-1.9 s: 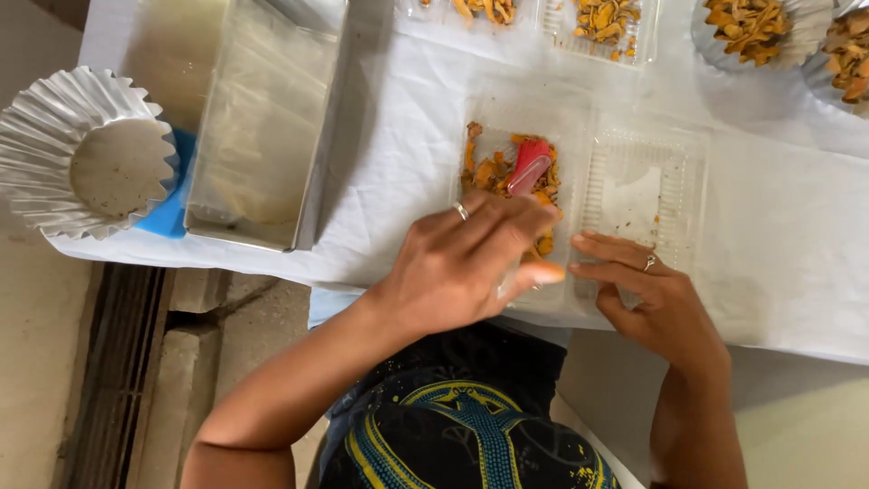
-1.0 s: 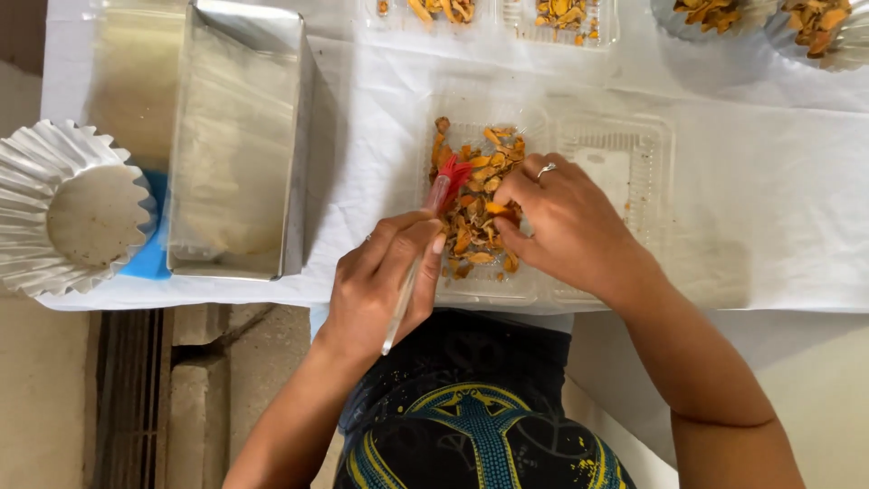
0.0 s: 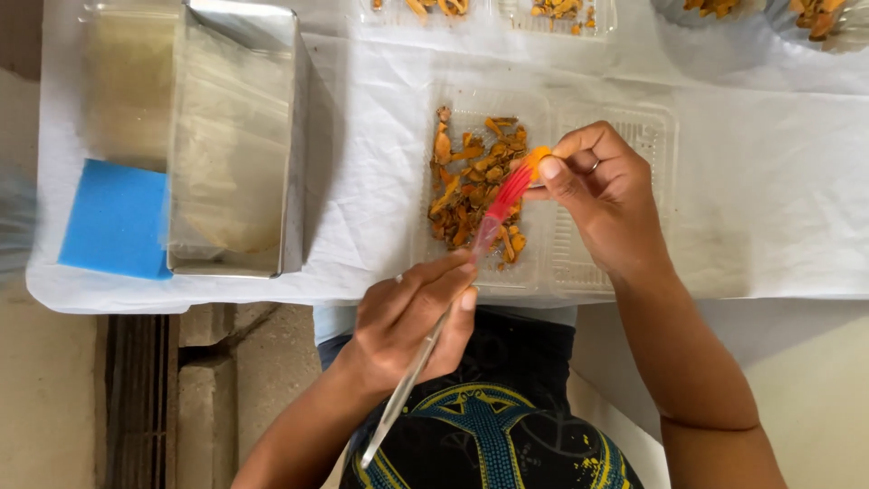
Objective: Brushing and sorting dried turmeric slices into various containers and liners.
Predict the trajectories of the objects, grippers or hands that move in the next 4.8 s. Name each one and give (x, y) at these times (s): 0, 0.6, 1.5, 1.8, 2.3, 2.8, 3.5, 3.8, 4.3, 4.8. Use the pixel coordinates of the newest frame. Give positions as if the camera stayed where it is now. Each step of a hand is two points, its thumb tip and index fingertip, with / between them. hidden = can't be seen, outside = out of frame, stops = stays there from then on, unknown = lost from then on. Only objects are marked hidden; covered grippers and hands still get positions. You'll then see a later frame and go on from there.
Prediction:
red silicone brush with clear handle: (451, 306) (465, 304) (401, 282) (393, 280) (422, 311) (388, 285) (397, 298) (404, 316) (445, 322) (360, 307)
bright orange turmeric slice: (538, 158) (550, 164) hidden hidden hidden (618, 246) hidden hidden hidden hidden
small brownish turmeric slice: hidden hidden hidden (505, 184) (529, 174) (610, 201) (607, 203) (606, 203) (603, 205) hidden
thin orange turmeric slice: hidden hidden hidden hidden hidden hidden hidden (513, 208) (551, 176) hidden
left hand: (467, 288)/(473, 275) (482, 285)/(488, 277) (421, 264)/(423, 246) (415, 267)/(416, 250) (452, 289)/(454, 269) (410, 266)/(416, 245) (422, 283)/(421, 262) (429, 304)/(429, 282) (468, 294)/(469, 280) (366, 302)/(363, 271)
right hand: (550, 164)/(552, 158) (565, 165)/(571, 160) (533, 178)/(525, 167) (512, 185)/(514, 180) (536, 182)/(536, 173) (605, 209)/(616, 186) (510, 239)/(515, 217) (514, 213)/(520, 214) (582, 174)/(586, 177) (486, 203)/(468, 179)

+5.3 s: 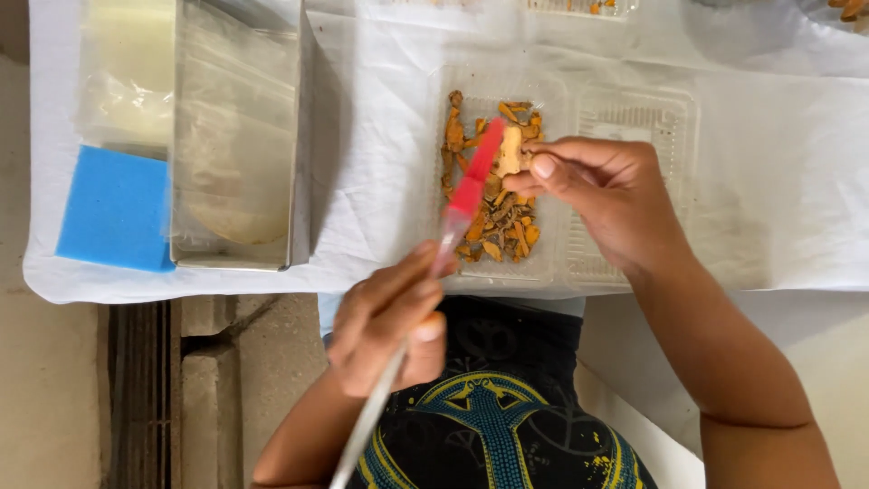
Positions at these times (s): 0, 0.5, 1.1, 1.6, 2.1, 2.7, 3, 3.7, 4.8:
red silicone brush with clear handle: (424, 302) (455, 300) (443, 300) (372, 299) (365, 295) (433, 315) (450, 300) (390, 289) (431, 301)
broad pale turmeric slice: (512, 151) (538, 146) (536, 162) (637, 208) hidden hidden hidden hidden hidden
rounded turmeric slice: hidden hidden hidden hidden (486, 186) (555, 165) (560, 159) (612, 156) (612, 156)
left hand: (442, 310)/(434, 284) (478, 280)/(488, 267) (464, 286)/(467, 260) (390, 280)/(384, 251) (380, 281)/(375, 253) (446, 311)/(458, 283) (461, 291)/(474, 268) (406, 281)/(402, 254) (455, 279)/(458, 262)
right hand: (536, 173)/(522, 153) (567, 168)/(551, 160) (543, 210)/(537, 201) (633, 226)/(644, 163) (494, 192)/(489, 184) (570, 174)/(555, 160) (576, 166)/(562, 157) (516, 220)/(515, 185) (577, 182)/(580, 174)

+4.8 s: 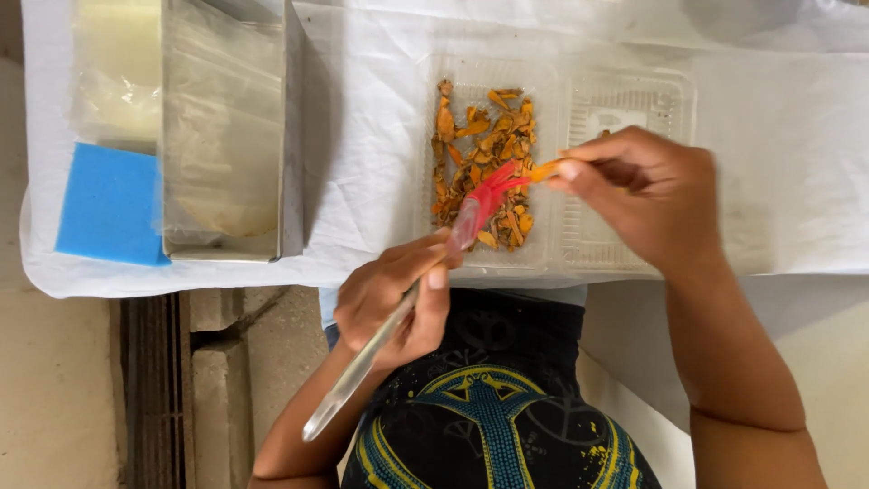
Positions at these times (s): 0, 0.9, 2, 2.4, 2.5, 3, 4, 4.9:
red silicone brush with clear handle: (417, 288) (372, 284) (351, 285) (363, 284) (372, 291) (430, 282) (360, 268) (409, 275)
yellow-orange turmeric slice: hidden hidden hidden (483, 190) (504, 174) (538, 163) hidden hidden
narrow orange turmeric slice: hidden hidden hidden hidden hidden hidden (480, 153) (586, 167)
left hand: (441, 266)/(445, 249) (389, 279)/(387, 260) (361, 277)/(357, 261) (378, 274)/(377, 261) (389, 283)/(387, 266) (444, 284)/(447, 269) (376, 253)/(376, 245) (431, 262)/(427, 250)
right hand: (566, 167)/(570, 159) (506, 192)/(503, 179) (488, 213)/(498, 169) (489, 192)/(484, 178) (516, 180)/(504, 160) (549, 168)/(537, 162) (492, 157)/(505, 159) (605, 175)/(586, 160)

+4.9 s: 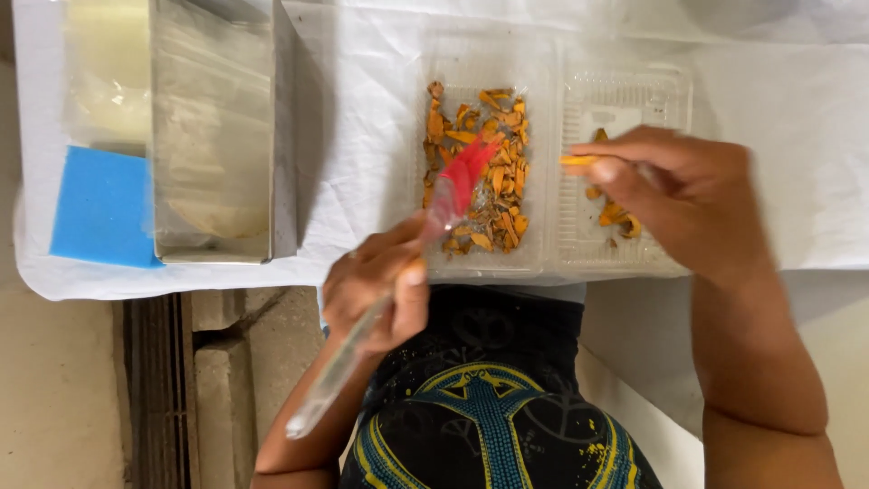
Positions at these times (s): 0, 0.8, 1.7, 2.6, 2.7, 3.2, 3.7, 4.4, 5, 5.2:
red silicone brush with clear handle: (398, 276) (358, 269) (424, 268) (374, 271) (374, 271) (370, 281) (416, 284) (331, 278) (345, 275) (356, 273)
yellow turmeric slice: hidden (488, 161) (503, 135) hidden hidden hidden hidden hidden hidden hidden
pinch of turmeric slices: hidden hidden hidden hidden hidden (486, 163) (527, 141) hidden hidden hidden
left hand: (420, 262)/(415, 251) (373, 264)/(368, 242) (441, 256)/(440, 248) (392, 266)/(387, 250) (392, 265)/(386, 249) (383, 281)/(380, 255) (432, 285)/(434, 262) (338, 285)/(333, 259) (359, 269)/(361, 250) (371, 262)/(376, 245)
right hand: (597, 170)/(579, 155) (493, 161)/(504, 150) (525, 144)/(520, 121) (481, 217)/(483, 176) (479, 209)/(485, 178) (494, 174)/(487, 156) (532, 147)/(527, 130) (465, 230)/(464, 163) (470, 197)/(475, 159) (467, 208)/(465, 164)

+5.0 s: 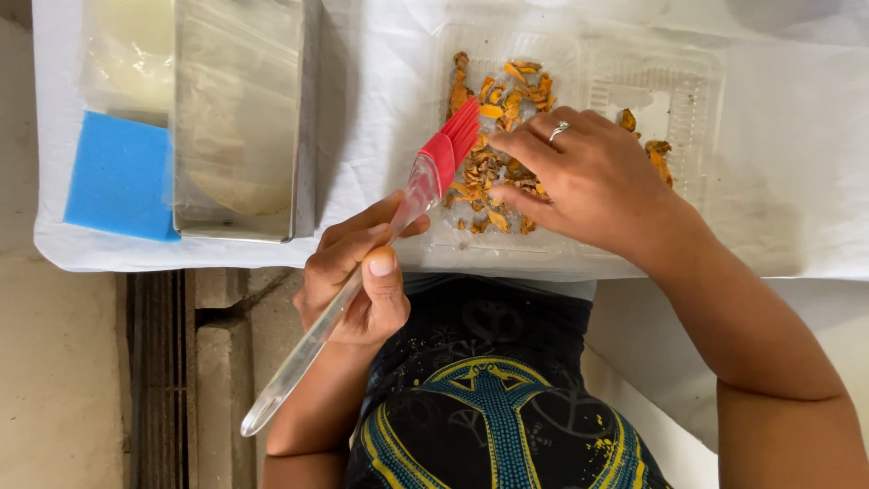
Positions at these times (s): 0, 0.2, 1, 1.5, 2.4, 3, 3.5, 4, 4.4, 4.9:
red silicone brush with clear handle: (371, 258) (381, 257) (434, 275) (392, 262) (398, 269) (437, 269) (373, 271) (374, 267) (430, 281) (425, 274)
pinch of turmeric slices: hidden hidden (553, 138) (648, 187) hidden hidden hidden hidden hidden hidden
pinch of turmeric slices: hidden hidden hidden hidden (520, 166) (578, 157) hidden hidden hidden hidden
pinch of turmeric slices: hidden hidden hidden hidden hidden hidden hidden (501, 158) (545, 125) (570, 145)
left hand: (386, 253)/(387, 234) (398, 247)/(402, 230) (459, 264)/(467, 243) (410, 244)/(411, 229) (410, 265)/(425, 243) (458, 246)/(467, 240) (389, 257)/(386, 241) (392, 252)/(393, 236) (447, 270)/(457, 243) (452, 246)/(462, 238)
right hand: (494, 186)/(502, 148) (489, 198)/(490, 152) (558, 143)/(552, 119) (650, 202)/(658, 165) (527, 165)/(519, 163) (588, 154)/(585, 130) (553, 188)/(560, 124) (520, 165)/(515, 166) (547, 135)/(539, 100) (585, 146)/(581, 102)

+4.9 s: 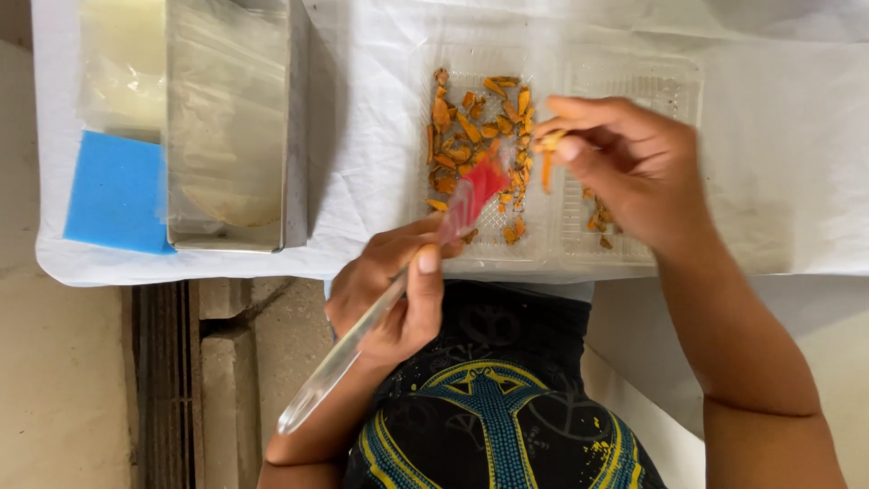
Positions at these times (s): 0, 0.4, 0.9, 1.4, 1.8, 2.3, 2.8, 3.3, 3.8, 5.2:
red silicone brush with clear handle: (405, 278) (365, 267) (350, 267) (421, 278) (431, 273) (366, 269) (356, 270) (353, 276) (397, 280) (362, 272)
pinch of turmeric slices: (549, 149) (613, 161) hidden hidden hidden hidden hidden hidden hidden hidden
pinch of turmeric slices: hidden hidden (450, 181) (531, 151) (538, 139) (610, 171) hidden hidden hidden hidden
pinch of turmeric slices: hidden hidden hidden hidden hidden hidden (466, 180) (488, 163) (535, 128) hidden
left hand: (429, 251)/(441, 243) (378, 252)/(376, 235) (360, 252)/(356, 238) (436, 273)/(439, 251) (456, 255)/(461, 255) (387, 248)/(393, 236) (375, 244)/(383, 240) (369, 257)/(378, 246) (419, 285)/(441, 260) (376, 249)/(381, 240)
right hand: (563, 150)/(557, 107) (616, 168)/(605, 130) (459, 191)/(464, 174) (527, 160)/(521, 155) (546, 141)/(547, 140) (573, 181)/(571, 135) (507, 189)/(472, 181) (505, 167)/(491, 157) (550, 129)/(541, 112) (483, 200)/(512, 83)

